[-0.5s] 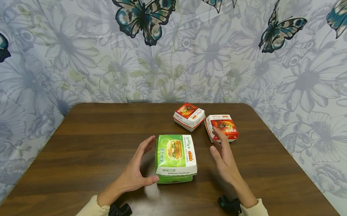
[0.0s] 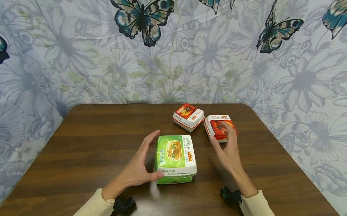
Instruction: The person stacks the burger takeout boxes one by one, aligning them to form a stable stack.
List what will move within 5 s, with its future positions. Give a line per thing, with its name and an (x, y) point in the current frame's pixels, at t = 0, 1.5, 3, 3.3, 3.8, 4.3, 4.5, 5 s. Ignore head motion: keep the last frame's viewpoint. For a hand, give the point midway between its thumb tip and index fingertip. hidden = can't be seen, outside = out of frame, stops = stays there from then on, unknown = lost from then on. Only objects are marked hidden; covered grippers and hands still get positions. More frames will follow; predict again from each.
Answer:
right hand: (216, 130) (222, 131) (222, 133) (224, 132) (225, 132) (227, 131) (229, 130) (229, 129)

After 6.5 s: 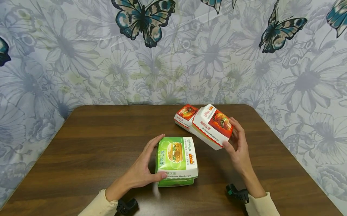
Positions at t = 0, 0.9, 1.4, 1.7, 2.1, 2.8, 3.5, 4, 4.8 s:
red and white burger box: (212, 127) (198, 134) (179, 142) (176, 149) (172, 151) (172, 150) (172, 153) stops
left hand: (165, 155) (166, 154) (158, 154) (158, 158) (156, 158) (156, 156) (142, 149) (151, 141) (165, 144)
right hand: (227, 131) (215, 134) (198, 142) (194, 150) (190, 151) (191, 148) (196, 149) (195, 141) (192, 114)

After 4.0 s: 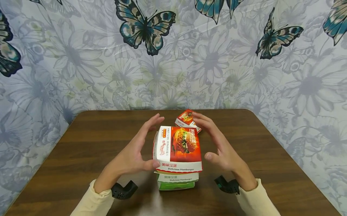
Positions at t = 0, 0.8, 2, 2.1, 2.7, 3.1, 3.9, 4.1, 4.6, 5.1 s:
left hand: (159, 137) (172, 141) (171, 144) (171, 144) (171, 144) (171, 144) stops
right hand: (199, 136) (195, 113) (201, 115) (201, 116) (199, 123) (198, 124) (198, 125) (197, 124) (197, 121) (199, 117)

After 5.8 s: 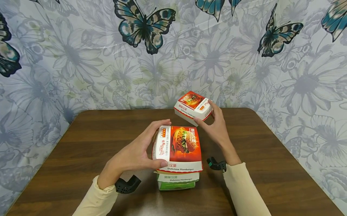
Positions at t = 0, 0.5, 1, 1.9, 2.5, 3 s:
red and white burger box: (194, 108) (196, 102) (196, 101) (192, 109) (187, 125) (182, 132)
left hand: (169, 142) (169, 141) (168, 141) (164, 139) (161, 138) (161, 137)
right hand: (203, 109) (207, 104) (208, 104) (210, 112) (206, 127) (200, 134)

